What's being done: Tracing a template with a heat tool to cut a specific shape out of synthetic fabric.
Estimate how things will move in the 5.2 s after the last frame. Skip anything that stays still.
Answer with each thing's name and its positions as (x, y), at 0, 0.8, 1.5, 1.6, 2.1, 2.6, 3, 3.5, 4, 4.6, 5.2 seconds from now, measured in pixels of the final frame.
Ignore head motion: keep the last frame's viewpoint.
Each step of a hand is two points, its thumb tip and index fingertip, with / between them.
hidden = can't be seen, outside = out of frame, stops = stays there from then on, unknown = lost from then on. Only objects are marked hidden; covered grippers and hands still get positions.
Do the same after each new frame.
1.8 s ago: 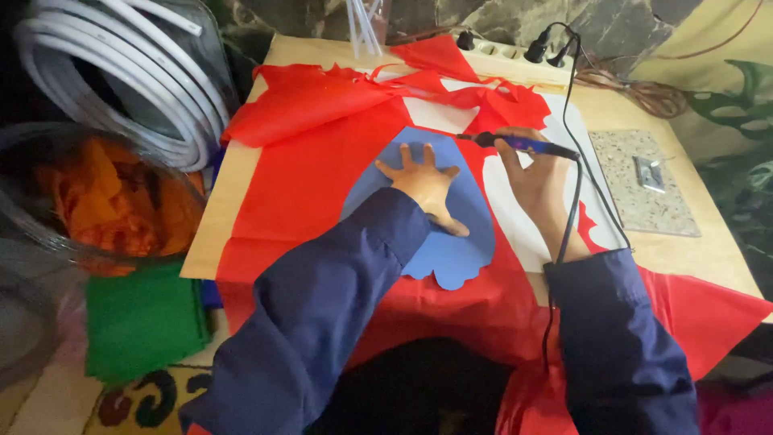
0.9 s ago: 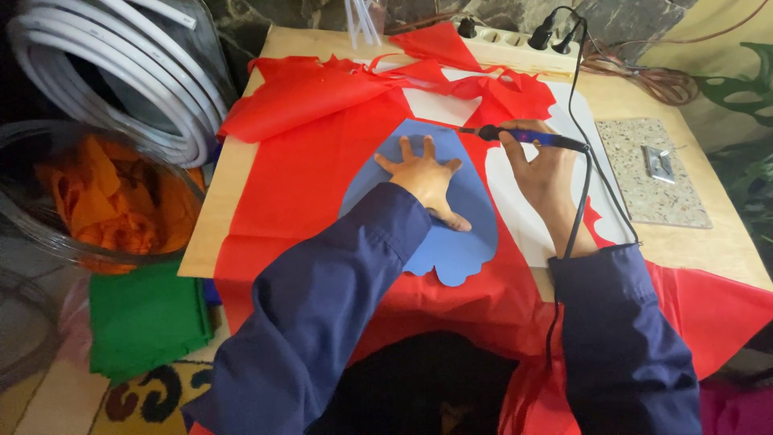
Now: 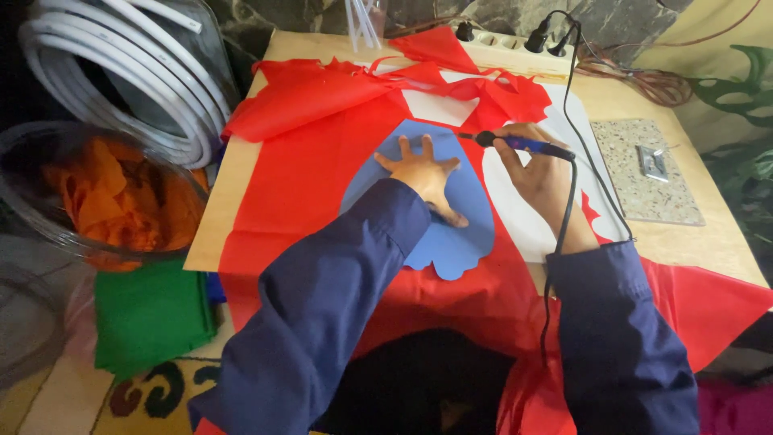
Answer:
blue and black soldering iron: (519, 144) (524, 154) (534, 174) (537, 176) (546, 188) (554, 201) (557, 214) (562, 231) (581, 210) (529, 144) (520, 144)
right hand: (493, 139)/(498, 135) (501, 154)/(502, 148) (512, 170)/(512, 166) (514, 174)/(514, 169) (519, 186)/(521, 180) (525, 198)/(528, 193) (530, 212)/(531, 206) (535, 230)/(533, 225) (546, 207)/(551, 197) (504, 135)/(505, 132) (496, 136)/(496, 133)

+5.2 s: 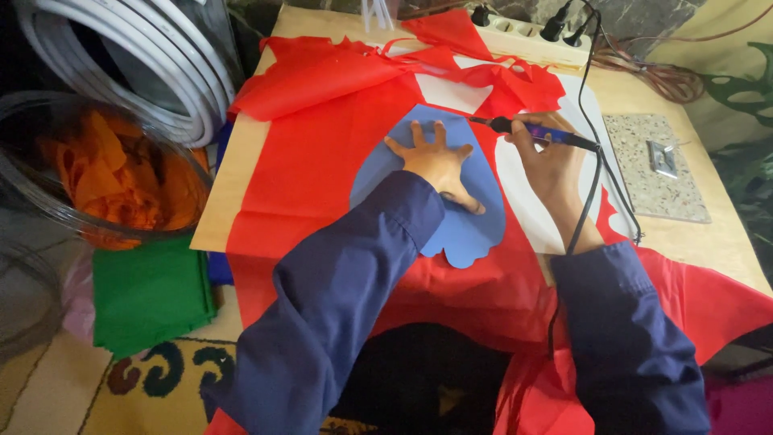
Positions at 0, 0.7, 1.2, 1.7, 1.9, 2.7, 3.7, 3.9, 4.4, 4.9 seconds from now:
blue and black soldering iron: (537, 132) (539, 138) (555, 162) (567, 184) (570, 190) (579, 217) (578, 254) (576, 258) (578, 239) (573, 238)
left hand: (479, 212)/(468, 152) (479, 212)/(468, 150) (481, 213)/(468, 153) (481, 214)/(467, 156) (480, 213)/(468, 157) (479, 214)/(468, 155) (483, 215)/(470, 170) stops
right hand: (513, 123)/(513, 120) (517, 127)/(517, 132) (532, 155)/(530, 158) (542, 173)/(543, 176) (546, 180)/(546, 183) (555, 204)/(553, 211) (555, 235)/(549, 238) (554, 239)/(550, 243) (558, 223)/(553, 226) (552, 220)/(548, 227)

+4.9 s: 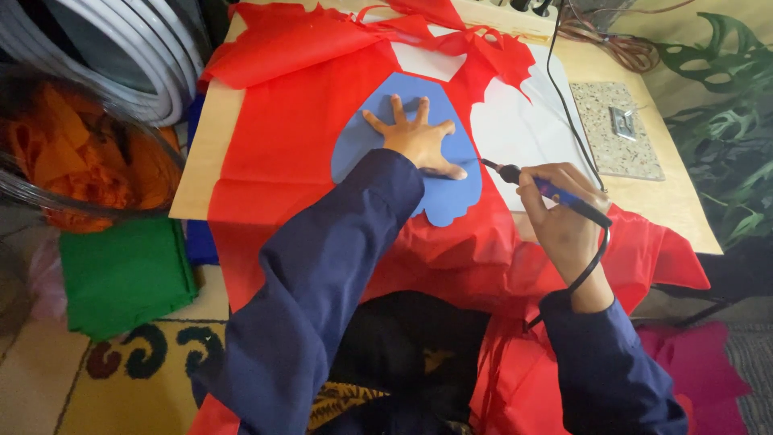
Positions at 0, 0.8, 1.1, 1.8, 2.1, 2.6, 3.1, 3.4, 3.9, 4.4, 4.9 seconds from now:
blue and black soldering iron: (546, 190) (547, 208) (547, 214) (545, 233) (565, 198) (544, 180) (542, 178) (539, 177) (546, 196) (557, 177) (523, 127)
right hand: (527, 174)/(523, 181) (529, 190)/(522, 196) (527, 195)/(522, 202) (518, 214)/(521, 220) (549, 179)/(540, 184) (526, 162)/(523, 167) (522, 159)/(521, 166) (518, 158)/(517, 167) (529, 177)/(527, 185) (541, 158)/(536, 163) (503, 114)/(504, 112)

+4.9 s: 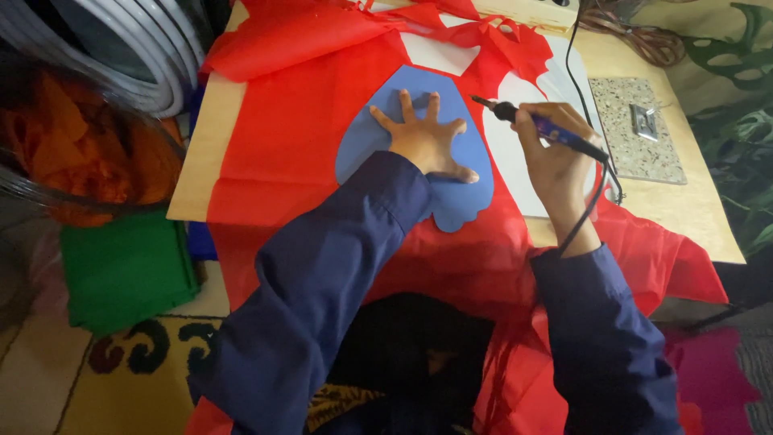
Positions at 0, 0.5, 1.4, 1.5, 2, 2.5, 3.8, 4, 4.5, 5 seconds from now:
blue and black soldering iron: (541, 126) (519, 100) (531, 111) (534, 116) (548, 139) (559, 156) (567, 219) (566, 224) (571, 240) (557, 260)
right hand: (519, 112)/(521, 110) (498, 87)/(500, 87) (508, 100)/(512, 104) (511, 103)/(515, 109) (525, 129)/(526, 133) (534, 144)/(537, 148) (548, 197)/(545, 206) (547, 203)/(545, 211) (551, 218)/(550, 226) (541, 230)/(540, 236)

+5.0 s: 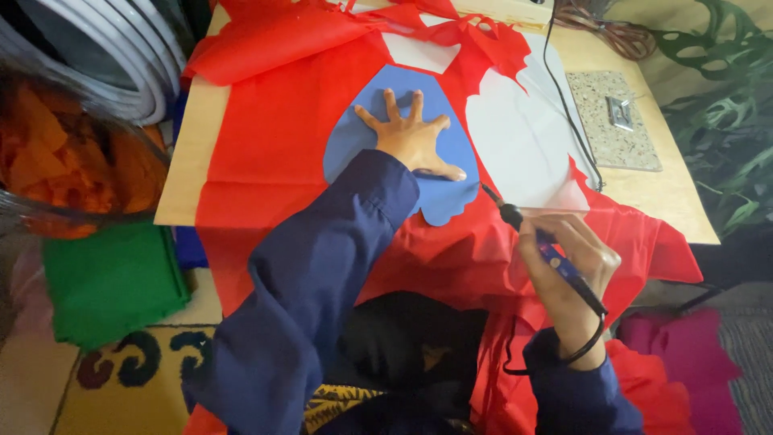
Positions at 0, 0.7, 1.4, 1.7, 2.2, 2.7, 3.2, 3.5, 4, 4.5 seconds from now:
blue and black soldering iron: (543, 248) (530, 266) (535, 260) (540, 260) (532, 257) (527, 269) (523, 275) (522, 278) (522, 281) (525, 289)
right hand: (527, 220)/(526, 226) (516, 236)/(517, 243) (526, 229)/(524, 233) (528, 227)/(529, 234) (522, 227)/(521, 233) (515, 234)/(514, 241) (513, 242)/(512, 248) (511, 241)/(508, 250) (508, 244)/(506, 251) (511, 251)/(509, 261)

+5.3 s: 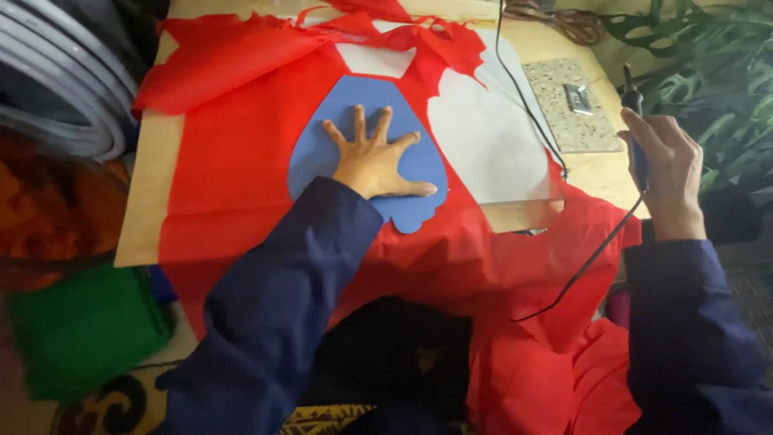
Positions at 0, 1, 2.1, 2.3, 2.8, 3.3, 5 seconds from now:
blue and black soldering iron: (635, 127) (595, 110) (573, 108) (573, 108) (573, 108) (573, 108) (660, 178)
blue petal-shaped template: (368, 153) (368, 153) (362, 155) (361, 150) (358, 134) (361, 124) (361, 124)
large red fabric sheet with cutouts: (273, 151) (273, 151) (270, 150) (274, 151) (278, 145) (271, 131) (271, 131)
left hand: (435, 190)/(417, 135) (439, 187)/(420, 133) (420, 191)/(407, 133) (427, 184)/(414, 127) (420, 166)/(410, 112) (422, 162)/(414, 110) (417, 159)/(408, 120)
right hand: (625, 129)/(623, 116) (613, 129)/(582, 99) (328, 64)/(342, 53) (334, 60)/(352, 61) (342, 46)/(356, 49) (537, 55)/(536, 39) (640, 184)/(649, 177)

